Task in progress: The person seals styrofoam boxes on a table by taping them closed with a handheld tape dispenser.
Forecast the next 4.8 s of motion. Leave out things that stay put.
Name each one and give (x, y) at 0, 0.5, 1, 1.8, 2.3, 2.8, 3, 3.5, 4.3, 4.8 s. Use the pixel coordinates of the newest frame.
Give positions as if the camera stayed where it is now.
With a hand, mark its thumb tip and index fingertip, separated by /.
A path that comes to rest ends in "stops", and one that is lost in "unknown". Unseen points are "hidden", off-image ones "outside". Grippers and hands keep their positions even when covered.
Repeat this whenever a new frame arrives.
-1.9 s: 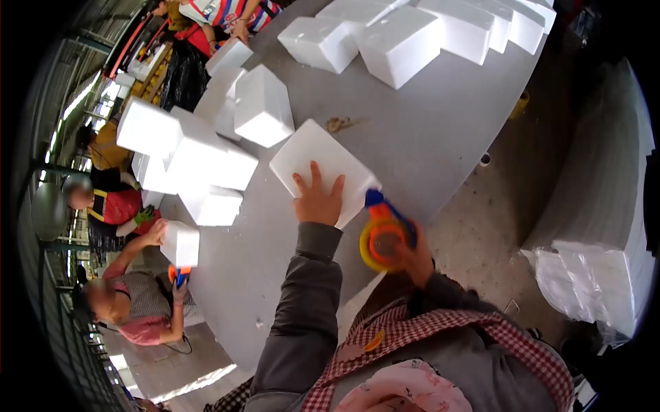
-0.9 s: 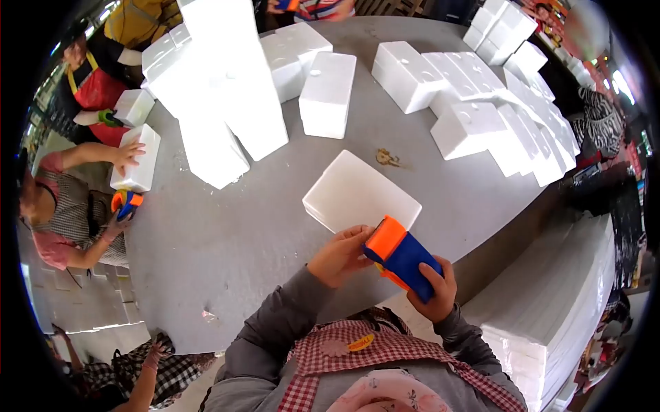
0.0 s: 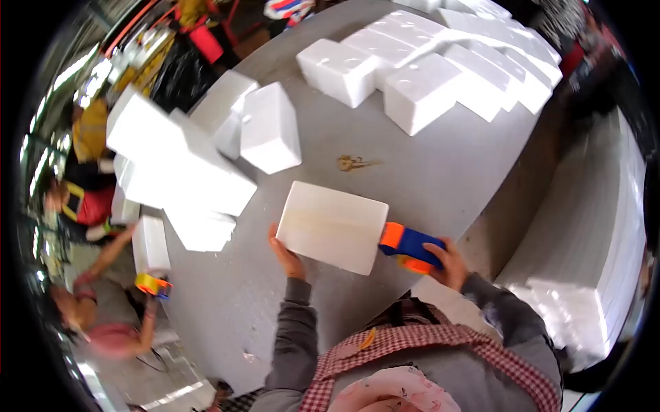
blue and orange tape dispenser: (412, 247) (397, 253) (409, 273) (405, 211) (295, 277) (464, 78) (459, 85) (408, 233) (318, 262) (345, 251)
white styrofoam box: (332, 227) (365, 189) (357, 231) (328, 221) (212, 322) (207, 324) (205, 324) (205, 324) (205, 324) hidden
white styrofoam box: (421, 95) (421, 95) (421, 95) (421, 95) (421, 95) (418, 87) (412, 94) (331, 250) (336, 243) (326, 247)
left hand: (270, 240)/(273, 224) (332, 187)/(313, 170) (362, 235)/(342, 213) (285, 225)/(281, 212) (172, 301)/(161, 301) (422, 93)/(394, 88) (414, 117)/(390, 95) (283, 255)/(280, 245) (290, 248)/(298, 252) (334, 284)/(309, 249)
right hand: (433, 270)/(428, 244) (401, 266)/(413, 240) (418, 285)/(426, 256) (418, 229)/(398, 214) (320, 270)/(303, 258) (472, 90)/(472, 79) (471, 98)/(461, 92) (426, 250)/(415, 217) (357, 271)/(317, 254) (393, 265)/(357, 246)

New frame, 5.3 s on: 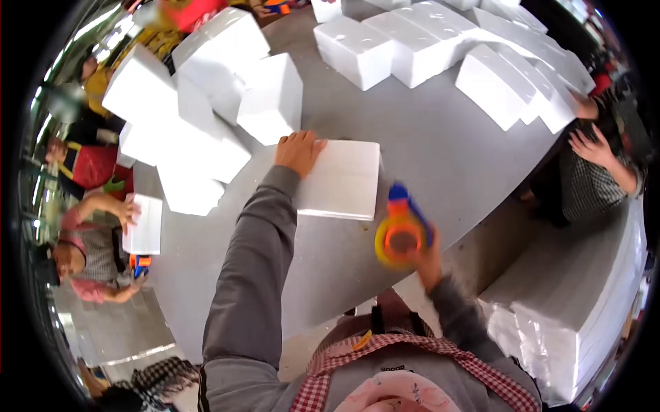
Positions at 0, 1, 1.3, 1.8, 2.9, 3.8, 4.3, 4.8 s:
blue and orange tape dispenser: (402, 230) (373, 331) (297, 332) (295, 342) (354, 303) (322, 335) (296, 378) (228, 341)
white styrofoam box: (336, 179) (288, 246) (288, 252) (248, 284) (280, 268) (255, 311) (248, 313) (201, 299)
left hand: (323, 144)/(314, 140) (322, 252)/(324, 228) (317, 250)/(318, 229) (258, 314)/(267, 321) (211, 267)/(217, 255) (268, 322)/(247, 304) (267, 309)/(247, 290) (202, 325)/(207, 312)
right hand: (407, 249)/(423, 221) (376, 348)/(393, 321) (301, 338)/(293, 313) (319, 362)/(295, 355) (365, 316)/(373, 294) (327, 354)/(338, 330) (312, 386)/(297, 363) (243, 354)/(233, 324)

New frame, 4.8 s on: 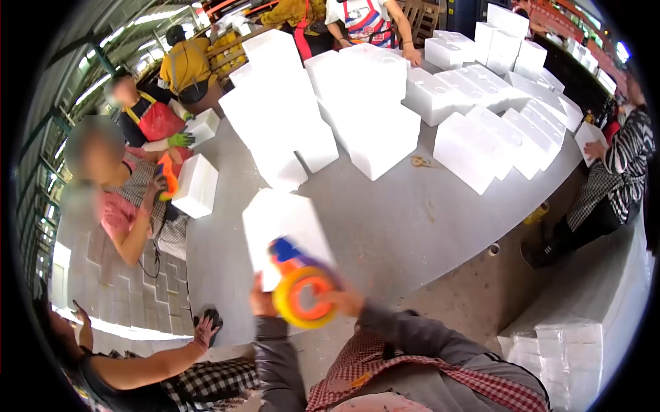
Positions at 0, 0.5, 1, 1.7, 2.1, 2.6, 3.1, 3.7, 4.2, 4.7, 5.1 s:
blue and orange tape dispenser: (302, 285) (432, 103) (428, 230) (410, 239) (404, 233) (453, 223) (427, 233) (395, 334) (408, 265) (380, 210) (433, 269)
white styrofoam box: (287, 235) (230, 241) (230, 241) (230, 241) (230, 241) (230, 241) (230, 241) hidden hidden hidden hidden
white styrofoam box: (385, 139) (387, 142) (371, 220) (361, 224) (378, 216) (412, 190) (392, 205) (381, 226) (374, 217) (374, 217) (376, 226)
left hand: (261, 277)/(271, 266) (345, 183)/(333, 174) (334, 208)/(341, 208) (314, 194)/(317, 192) (355, 238)/(353, 214) (399, 186)/(408, 168) (388, 232)/(380, 208) (397, 240)/(400, 219) (377, 236)/(384, 243) (336, 197)/(336, 190) (329, 210)/(330, 199)
right hand: (318, 299)/(312, 269) (440, 110)/(434, 105) (442, 241)/(425, 229) (436, 268)/(429, 236) (427, 262)/(410, 232) (460, 239)/(465, 225) (436, 246)/(444, 230) (403, 340)/(416, 317) (420, 297)/(420, 268) (396, 236)/(384, 206) (438, 293)/(447, 267)

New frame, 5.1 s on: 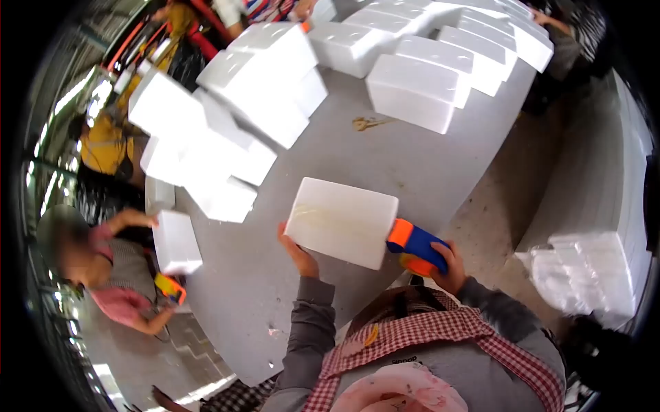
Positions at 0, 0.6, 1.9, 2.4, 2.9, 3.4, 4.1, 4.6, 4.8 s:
blue and orange tape dispenser: (418, 248) (395, 192) (411, 170) (478, 128) (445, 188) (395, 167) (460, 198) (449, 200) (429, 171)
white styrofoam box: (341, 221) (350, 177) (343, 191) (240, 266) stops
white styrofoam box: (410, 93) (410, 93) (410, 93) (410, 93) (367, 197) (351, 192) (382, 184) (394, 138) (386, 148)
left hand: (284, 232)/(282, 215) (341, 202)/(328, 180) (313, 226)/(304, 215) (339, 117)/(315, 112) (318, 206)/(320, 207) (344, 161)/(358, 158) (374, 219)/(362, 172) (381, 121)/(380, 101) (378, 171)/(364, 146)
right hand: (432, 270)/(432, 244) (405, 196)/(409, 176) (436, 189)/(412, 177) (486, 146)/(469, 130) (468, 192)/(443, 192) (435, 185)/(406, 156) (491, 222)/(473, 190) (455, 210)/(463, 190) (435, 176)/(446, 160)

